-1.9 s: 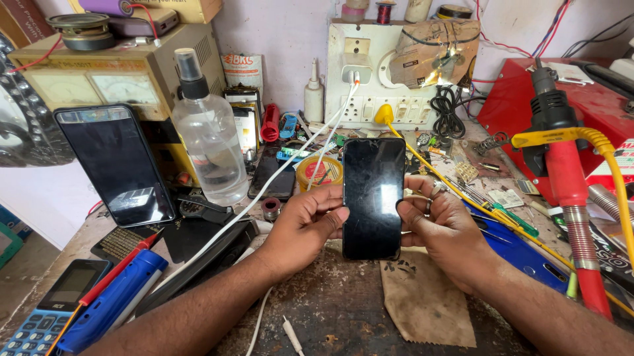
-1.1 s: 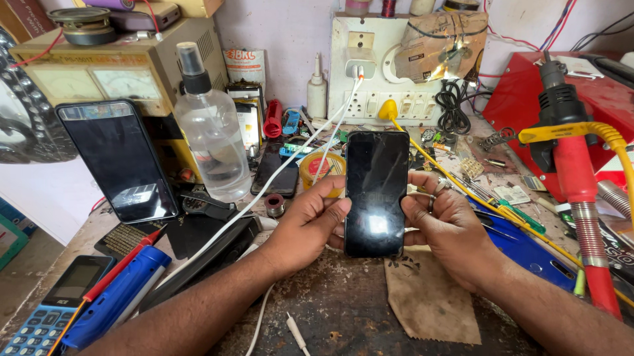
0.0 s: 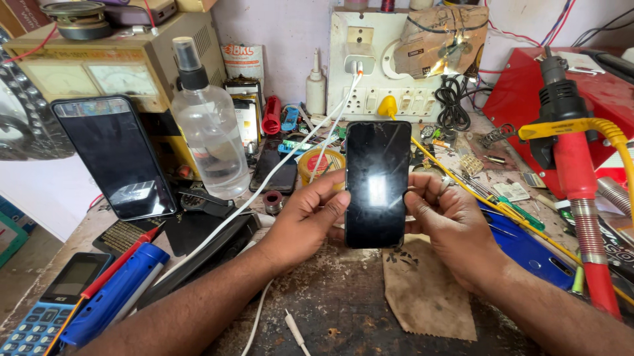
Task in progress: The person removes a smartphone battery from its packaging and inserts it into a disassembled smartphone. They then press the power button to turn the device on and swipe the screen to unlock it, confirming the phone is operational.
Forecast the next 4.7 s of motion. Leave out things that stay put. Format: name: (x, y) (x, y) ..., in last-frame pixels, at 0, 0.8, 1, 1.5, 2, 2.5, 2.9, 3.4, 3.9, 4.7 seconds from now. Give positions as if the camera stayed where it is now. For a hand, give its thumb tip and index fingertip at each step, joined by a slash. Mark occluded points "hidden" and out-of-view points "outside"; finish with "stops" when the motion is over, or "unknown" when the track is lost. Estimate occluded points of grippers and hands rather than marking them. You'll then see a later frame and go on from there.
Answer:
left hand: (343, 198)/(354, 175) (345, 198)/(356, 171) (347, 200)/(359, 173) (343, 197)/(358, 181) (343, 197)/(357, 183) (344, 198)/(355, 194) (344, 199)/(357, 182) (344, 200)/(357, 180) (345, 198)/(359, 177) (355, 217)/(354, 178)
right hand: (407, 196)/(395, 187) (401, 197)/(388, 172) (378, 235)/(388, 173) (372, 253)/(394, 166) (373, 252)/(394, 167) (373, 255)/(392, 167) (374, 254)/(396, 169) (375, 253)/(392, 168) (379, 250)/(392, 169) (389, 222)/(384, 181)

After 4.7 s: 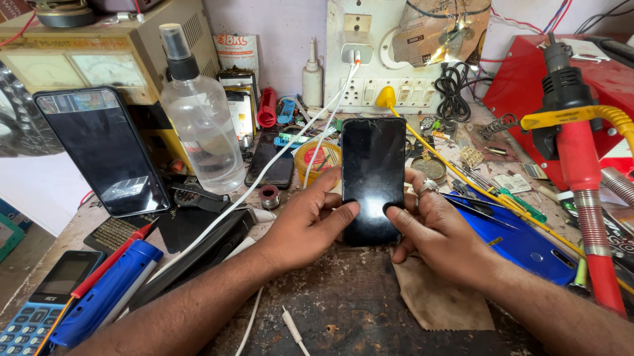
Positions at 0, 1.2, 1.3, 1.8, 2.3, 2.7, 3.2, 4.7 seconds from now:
left hand: (354, 211)/(353, 171) (341, 191)/(355, 172) stops
right hand: (388, 216)/(383, 174) (380, 233)/(389, 163) (380, 233)/(387, 163) (379, 235)/(384, 164) (379, 236)/(383, 164) (378, 239)/(384, 167) stops

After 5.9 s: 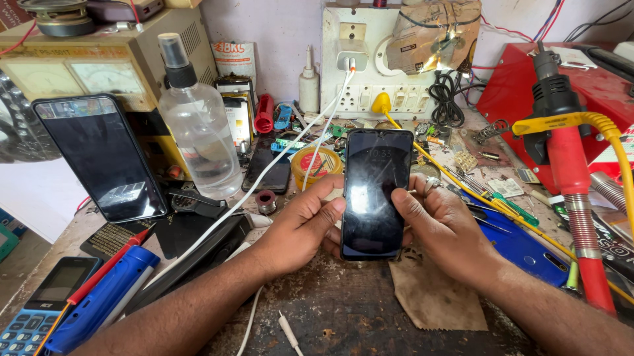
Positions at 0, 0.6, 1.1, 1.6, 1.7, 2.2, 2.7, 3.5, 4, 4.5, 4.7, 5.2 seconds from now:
black smartphone with scratched screen: (375, 194) (374, 194) (374, 194) (374, 193) (374, 193) (374, 194) (374, 194) (372, 191) (364, 183) stops
left hand: (340, 203)/(355, 186) (338, 203)/(355, 187) (338, 202)/(355, 185) (339, 203)/(354, 185) (338, 203)/(354, 185) (338, 202)/(353, 186) (339, 202)/(355, 184) (336, 201)/(350, 183) (329, 194)/(343, 178) (334, 197)/(346, 181) (333, 197)/(345, 181) (334, 206)/(340, 175)
right hand: (398, 193)/(386, 203) (402, 190)/(387, 204) (402, 190)/(386, 203) (396, 194)/(382, 198) (396, 195)/(382, 197) (387, 208)/(380, 199) (378, 223)/(379, 193) (373, 248)/(390, 174) (401, 217)/(376, 178) (401, 207)/(378, 182) (401, 206)/(378, 179) (394, 217)/(380, 175)

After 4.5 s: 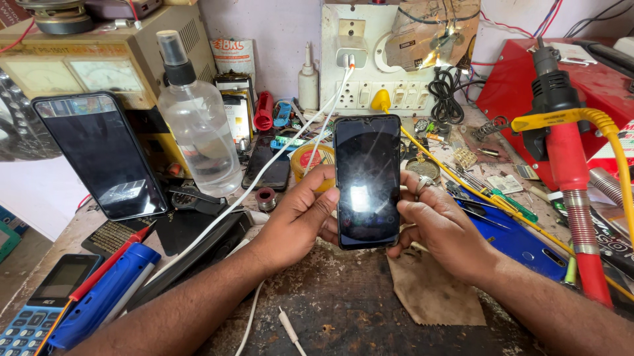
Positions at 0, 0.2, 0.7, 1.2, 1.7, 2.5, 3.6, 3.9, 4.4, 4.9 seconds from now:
left hand: (334, 195)/(346, 178) (333, 195)/(345, 178) (334, 204)/(339, 173) (338, 221)/(347, 174) (339, 218)/(347, 174) (341, 203)/(351, 177) (340, 202)/(348, 175) (333, 192)/(349, 175) stops
right hand: (401, 204)/(378, 179) (400, 203)/(378, 176) (393, 214)/(380, 172) (388, 222)/(379, 172) (390, 223)/(378, 174) (381, 204)/(410, 122) (392, 192)/(408, 123) (380, 220)/(379, 186) (378, 229)/(376, 199) (372, 230)/(365, 178)

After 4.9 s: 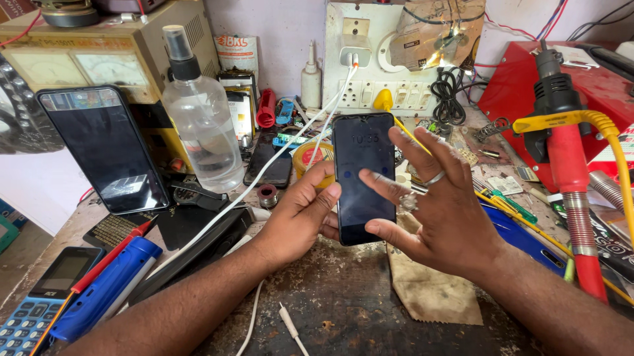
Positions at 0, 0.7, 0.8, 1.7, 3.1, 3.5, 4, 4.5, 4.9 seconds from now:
black smartphone with scratched screen: (365, 179) (364, 178) (365, 178) (364, 178) (374, 186) stops
left hand: (335, 188)/(349, 171) (333, 187)/(345, 168) (333, 187)/(346, 169) (333, 188)/(346, 169) (342, 196)/(356, 178) (343, 196)/(359, 176) (342, 195)/(356, 177) (344, 196)/(358, 175) (346, 200)/(360, 174)
right hand: (372, 229)/(366, 177) (376, 240)/(388, 153) (377, 240)/(389, 153) (378, 241)/(390, 152) (403, 191)/(396, 159) (404, 188)/(392, 163) (389, 204)/(388, 161) (382, 204)/(387, 159) (381, 205)/(387, 159)

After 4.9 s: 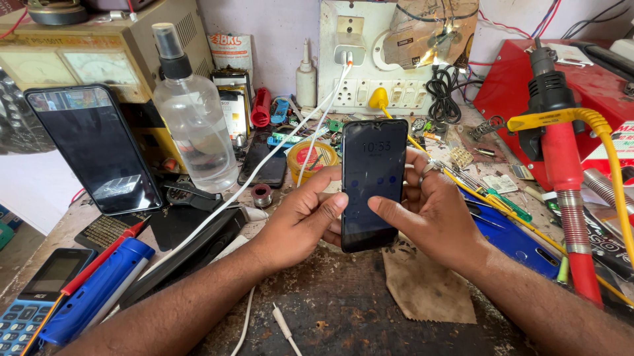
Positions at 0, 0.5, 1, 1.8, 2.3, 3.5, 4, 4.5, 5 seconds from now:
right hand: (376, 204)/(383, 158) (384, 189)/(385, 158) (392, 181)/(384, 161) (379, 196)/(387, 158) (379, 196)/(387, 158) (376, 203)/(385, 158) (371, 217)/(384, 155) (377, 219)/(384, 152) (365, 230)/(393, 145)

